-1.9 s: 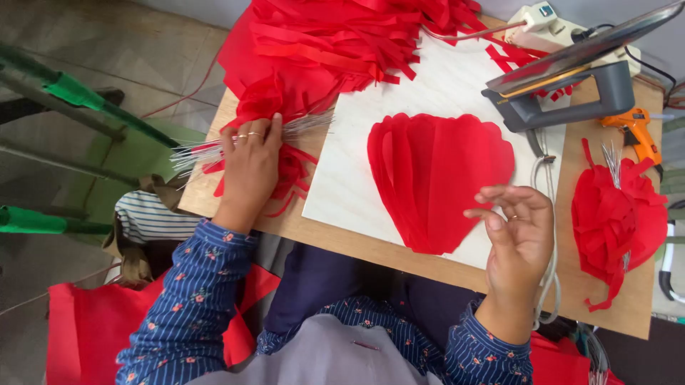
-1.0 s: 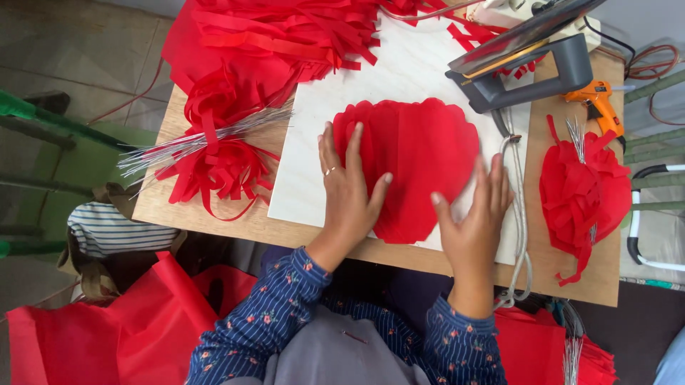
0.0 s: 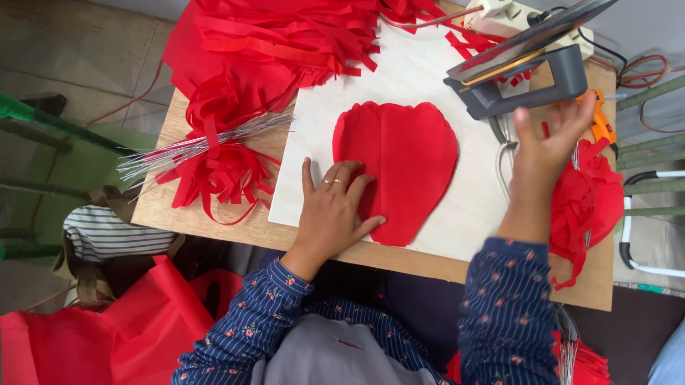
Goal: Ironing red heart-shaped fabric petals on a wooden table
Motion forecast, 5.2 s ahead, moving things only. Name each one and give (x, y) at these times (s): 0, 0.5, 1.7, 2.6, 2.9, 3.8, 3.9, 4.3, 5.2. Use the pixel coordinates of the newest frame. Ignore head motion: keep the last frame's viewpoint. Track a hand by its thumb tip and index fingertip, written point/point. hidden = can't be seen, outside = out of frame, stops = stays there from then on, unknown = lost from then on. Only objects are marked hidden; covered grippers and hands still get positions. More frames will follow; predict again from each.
gray electric iron: (519, 68) (519, 66) (410, 167) (418, 153) (433, 148) (455, 174) (447, 180) (400, 189) (408, 219)
left hand: (387, 215)/(368, 176) (384, 219)/(358, 173) (382, 225)/(345, 157) (383, 228)/(345, 156) (385, 231)/(346, 156) (377, 197)/(344, 152) (332, 155)/(336, 133) (368, 90)/(393, 100) (386, 124)/(398, 118)
right hand: (524, 112)/(581, 96) (551, 45)/(578, 61) (402, 152)/(428, 134) (409, 130)/(440, 121) (427, 124)/(459, 116) (448, 147)/(489, 155) (442, 157)/(483, 164) (390, 183)/(417, 169) (406, 241)/(430, 228)

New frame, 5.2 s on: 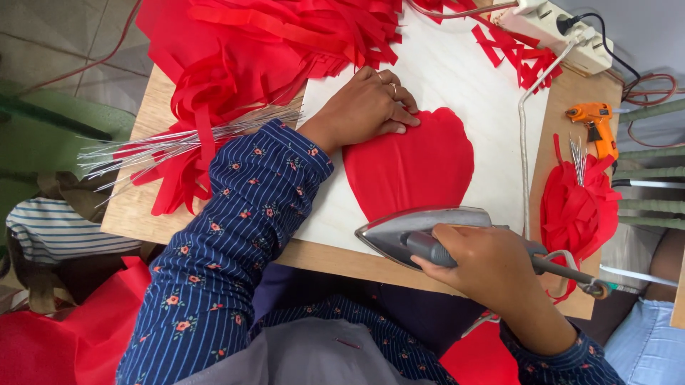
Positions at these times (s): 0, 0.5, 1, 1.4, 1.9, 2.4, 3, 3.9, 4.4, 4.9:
gray electric iron: (428, 237) (451, 217) (460, 247) (451, 232) (497, 259) (569, 211) (541, 214) (452, 185) (486, 176) (486, 152)
stack of red fabric petals: (409, 171) (409, 171) (409, 171) (409, 171) (409, 171) (406, 166) (422, 210) stops
left hand: (407, 127)/(420, 122) (406, 144)/(421, 125) (405, 145)/(420, 124) (405, 150)/(421, 123) (419, 122)/(424, 88) (421, 246)/(428, 227) (364, 219)/(374, 211) (389, 262)/(416, 249) (385, 290)/(422, 242) (386, 260)/(415, 238)
right hand: (421, 258)/(449, 247) (449, 219)/(478, 205) (458, 261)/(480, 243) (446, 245)/(470, 228) (503, 274)/(519, 257) (576, 198)/(617, 194) (547, 205)/(592, 213) (449, 185)/(474, 166) (491, 180)/(518, 166) (484, 151)/(524, 137)

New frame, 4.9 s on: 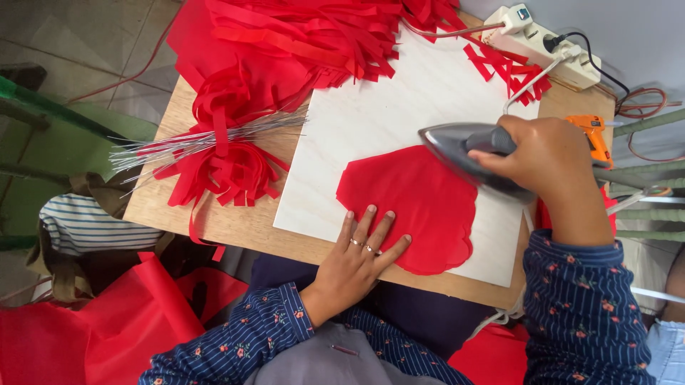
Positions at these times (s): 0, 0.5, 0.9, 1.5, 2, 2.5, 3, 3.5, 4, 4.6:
gray electric iron: (476, 157) (461, 155) (479, 188) (572, 173) (605, 188) (468, 223) (493, 232) (564, 235) (584, 231) (517, 217)
red scalloped fabric petal: hidden hidden hidden (438, 237) (435, 205) (416, 208) (439, 200) (458, 193) (445, 196) (412, 198)
left hand: (382, 258)/(409, 235) (381, 259)/(408, 236) (401, 262)/(396, 211) (400, 217)/(414, 215) (390, 165)/(395, 154) (364, 212)/(372, 175) (358, 213)/(365, 171) (399, 236)/(397, 208) (398, 195)/(390, 189) (389, 217)/(389, 170)
right hand: (474, 156)/(511, 143) (451, 149)/(482, 143) (474, 172)/(508, 170) (575, 155)/(611, 148) (609, 161)/(648, 181) (465, 232)/(486, 216) (490, 233)/(518, 223) (570, 229)/(596, 226) (586, 220)/(613, 225) (519, 216)/(544, 204)

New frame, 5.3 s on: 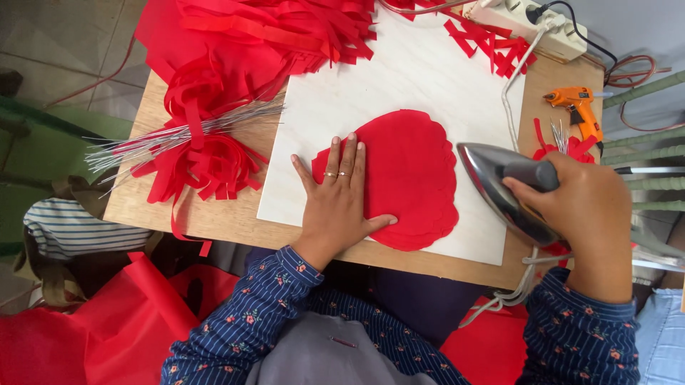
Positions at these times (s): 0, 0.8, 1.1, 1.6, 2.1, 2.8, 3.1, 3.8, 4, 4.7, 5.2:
gray electric iron: (512, 190) (483, 149) (433, 155) (503, 143) (532, 141) (555, 152) (555, 158) (558, 164) (561, 164) (456, 151) (437, 167)
red scalloped fabric petal: (394, 178) (394, 178) (394, 178) (394, 178) (392, 176) (355, 148) (359, 152) outside outside (384, 32) (384, 32)
left hand: (400, 218)/(362, 142) (399, 220)/(356, 143) (396, 224)/(356, 145) (399, 220)/(357, 143) (354, 172)/(340, 142) (289, 163)/(292, 148) (317, 182)/(340, 150) outside outside (345, 216)/(349, 191) (358, 223)/(351, 183)
right hand: (509, 182)/(544, 178) (478, 132)/(517, 136) (428, 147)/(455, 131) (497, 126)/(528, 124) (533, 121)/(564, 121) (590, 156)/(600, 160) (591, 166)/(594, 169) (590, 177)/(584, 189) (593, 177)/(580, 196) (454, 153)/(493, 140) (430, 159)/(460, 145)

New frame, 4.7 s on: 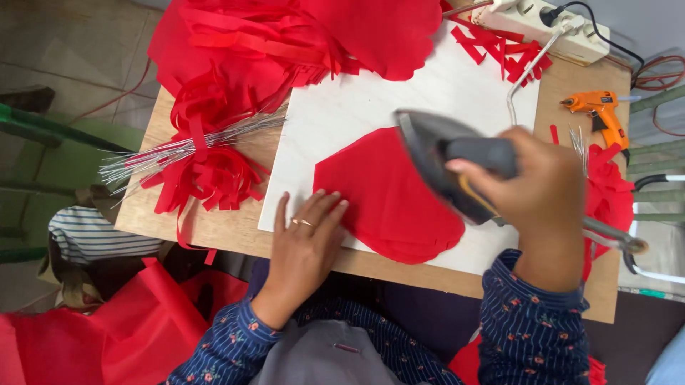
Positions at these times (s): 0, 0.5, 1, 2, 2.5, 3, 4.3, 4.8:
gray electric iron: (455, 163) (438, 178) (438, 180) (460, 211) (448, 231) (519, 190) (499, 195) (468, 227)
left hand: (342, 228)/(345, 203) (356, 235)/(349, 194) (326, 195)/(326, 159) (326, 164)/(351, 135) (348, 167)/(373, 150) (399, 232)/(398, 236) (400, 242)/(395, 239) (368, 226)/(387, 206)
right hand: (452, 165)/(494, 152) (430, 170)/(462, 156) (434, 180)/(468, 160) (465, 223)/(482, 215) (448, 253)/(465, 230) (526, 189)/(558, 180) (501, 198)/(532, 182) (465, 245)/(492, 229)

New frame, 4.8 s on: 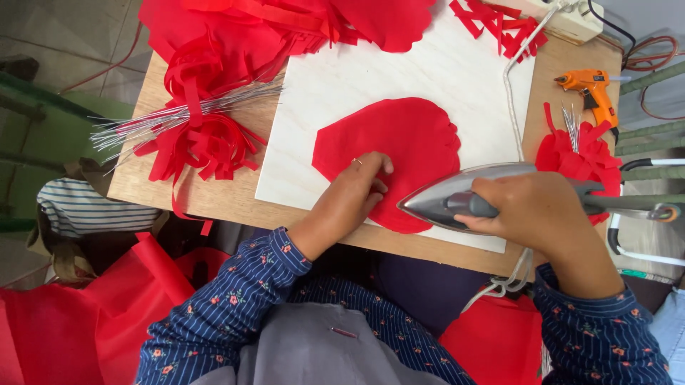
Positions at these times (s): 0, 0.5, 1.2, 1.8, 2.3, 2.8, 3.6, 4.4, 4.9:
gray electric iron: (466, 200) (481, 208) (506, 197) (493, 199) (483, 207) (485, 209) (471, 206) (459, 203) (458, 208)
left hand: (367, 198)/(387, 177) (379, 193)/(390, 151) (402, 207)/(395, 186) (402, 212)/(399, 182) (390, 211)/(398, 186) (387, 209)/(399, 187) (388, 188)/(404, 173) (378, 171)/(399, 166) (380, 174)/(399, 165)
right hand: (462, 217)/(489, 201) (484, 228)/(501, 212) (513, 211)/(542, 210) (498, 218)/(523, 216) (483, 229)/(509, 215) (491, 227)/(518, 220) (472, 227)/(500, 211) (457, 220)/(483, 207) (455, 227)/(484, 213)

